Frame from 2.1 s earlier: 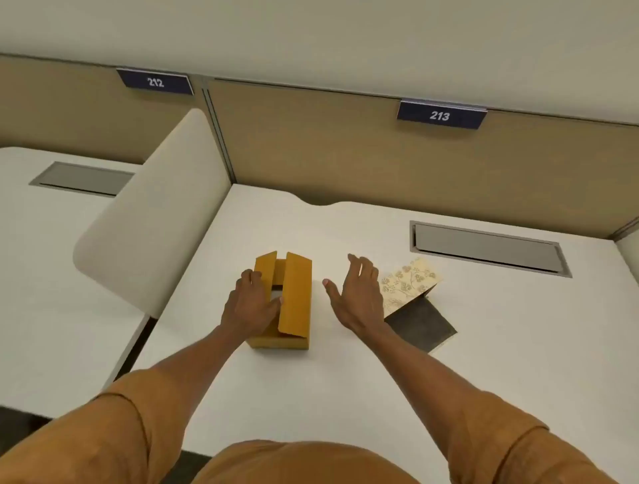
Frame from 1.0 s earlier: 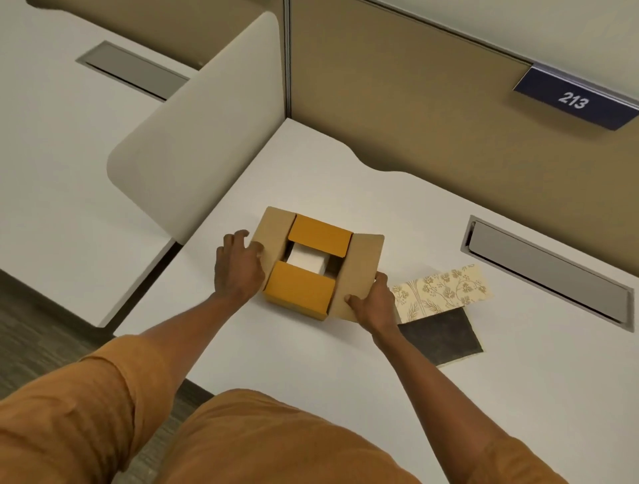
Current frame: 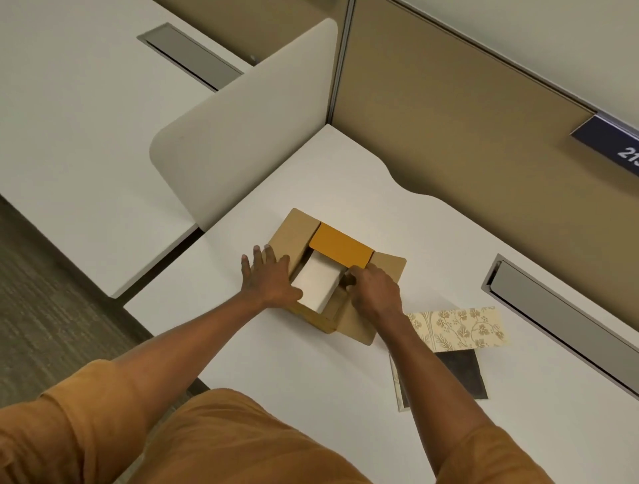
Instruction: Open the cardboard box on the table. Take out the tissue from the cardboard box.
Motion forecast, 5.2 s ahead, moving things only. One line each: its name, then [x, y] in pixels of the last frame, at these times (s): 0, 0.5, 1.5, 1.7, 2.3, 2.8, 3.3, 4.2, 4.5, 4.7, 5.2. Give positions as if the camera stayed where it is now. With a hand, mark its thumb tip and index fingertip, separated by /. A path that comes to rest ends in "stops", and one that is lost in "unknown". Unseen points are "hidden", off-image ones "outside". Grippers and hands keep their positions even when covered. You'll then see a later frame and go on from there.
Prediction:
stack of white tissues: [319, 276] [319, 276] [319, 276] [319, 276] [322, 270] [322, 270] [322, 270] [324, 265] [329, 263] [325, 268] [342, 276]
left hand: [295, 292]/[283, 256] [305, 321]/[283, 255] [305, 322]/[285, 257] [305, 321]/[284, 256] [304, 321]/[285, 257] [305, 320]/[286, 256] [306, 320]/[286, 256] [286, 313]/[283, 258] [311, 224]/[311, 243] [330, 219]/[348, 240] [331, 237]/[344, 247]
right hand: [351, 284]/[350, 275] [354, 281]/[360, 244] [336, 244]/[362, 234] [333, 255]/[356, 242] [309, 271]/[338, 280] [316, 259]/[338, 280] [319, 258]/[344, 282] [326, 252]/[346, 269] [332, 245]/[355, 258] [330, 248]/[357, 257] [332, 267]/[371, 250]

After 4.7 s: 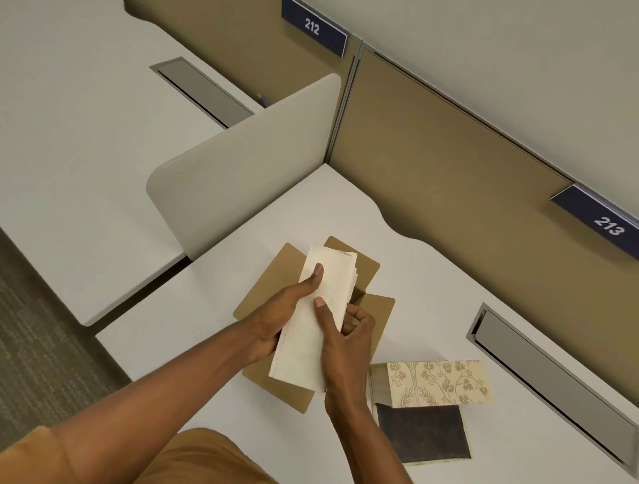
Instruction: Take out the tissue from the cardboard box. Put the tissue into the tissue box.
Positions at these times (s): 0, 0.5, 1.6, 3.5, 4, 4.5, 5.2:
stack of white tissues: [313, 318] [329, 328] [353, 378] [500, 476] outside outside [453, 452]
cream floral tissue box: [428, 396] [428, 396] [428, 396] [428, 396] [428, 396] [428, 396] [429, 383]
left hand: [322, 268]/[339, 289] [321, 283]/[334, 293] [376, 333]/[365, 318] outside/[508, 402] [516, 441]/[457, 407] [536, 457]/[478, 444] [444, 382]/[438, 358]
right hand: [319, 296]/[346, 305] [320, 319]/[361, 300] [416, 301]/[396, 313] unknown

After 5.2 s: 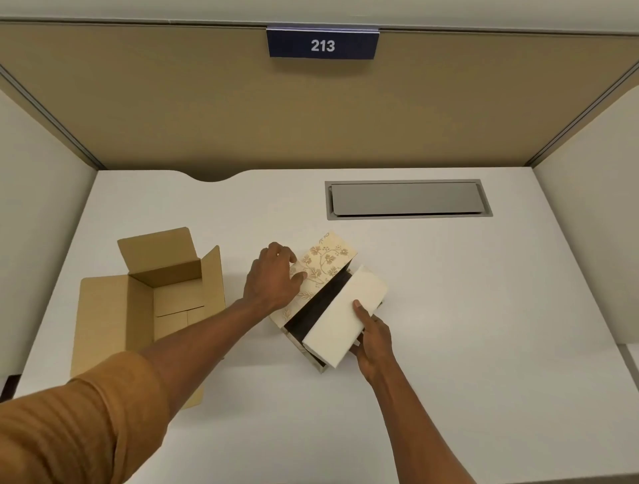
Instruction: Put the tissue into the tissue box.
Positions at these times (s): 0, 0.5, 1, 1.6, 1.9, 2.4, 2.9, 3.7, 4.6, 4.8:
stack of white tissues: [344, 317] [331, 302] [332, 308] [332, 309] [329, 311] [332, 315] [340, 309] [352, 299] stops
cream floral tissue box: [316, 279] [316, 277] [324, 287] [325, 289] [325, 289] [330, 293] [328, 295] [333, 302] [337, 308] [337, 309]
left hand: [305, 274]/[292, 260] [312, 280]/[293, 267] [316, 289]/[300, 272] [317, 293]/[300, 273] [316, 293]/[300, 271] [320, 302]/[308, 273] [328, 314]/[317, 280] [329, 345]/[332, 318] [325, 371]/[334, 323] [327, 370]/[332, 325]
right hand: [351, 305]/[351, 310] [335, 298]/[341, 302] [333, 299]/[339, 303] [331, 298]/[336, 300] [329, 303]/[339, 302] [331, 307]/[342, 304] [334, 316]/[345, 308] [354, 338]/[355, 317] [384, 309]/[388, 308] [388, 297]/[398, 294]

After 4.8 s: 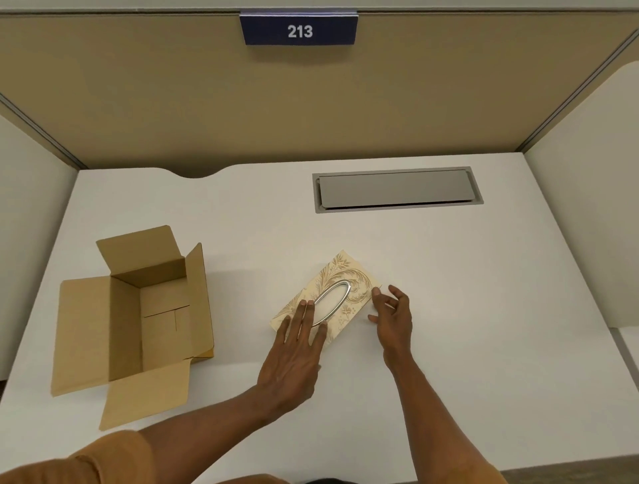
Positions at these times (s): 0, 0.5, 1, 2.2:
stack of white tissues: [329, 302] [320, 309] [320, 277] [314, 211]
cream floral tissue box: [326, 303] [327, 307] [328, 280] [330, 230]
left hand: [317, 365]/[320, 320] [317, 357]/[289, 319] [279, 325]/[285, 273] [284, 264]/[290, 215]
right hand: [376, 290]/[388, 286] [362, 291]/[369, 274] [363, 288]/[376, 282] [358, 241]/[371, 238]

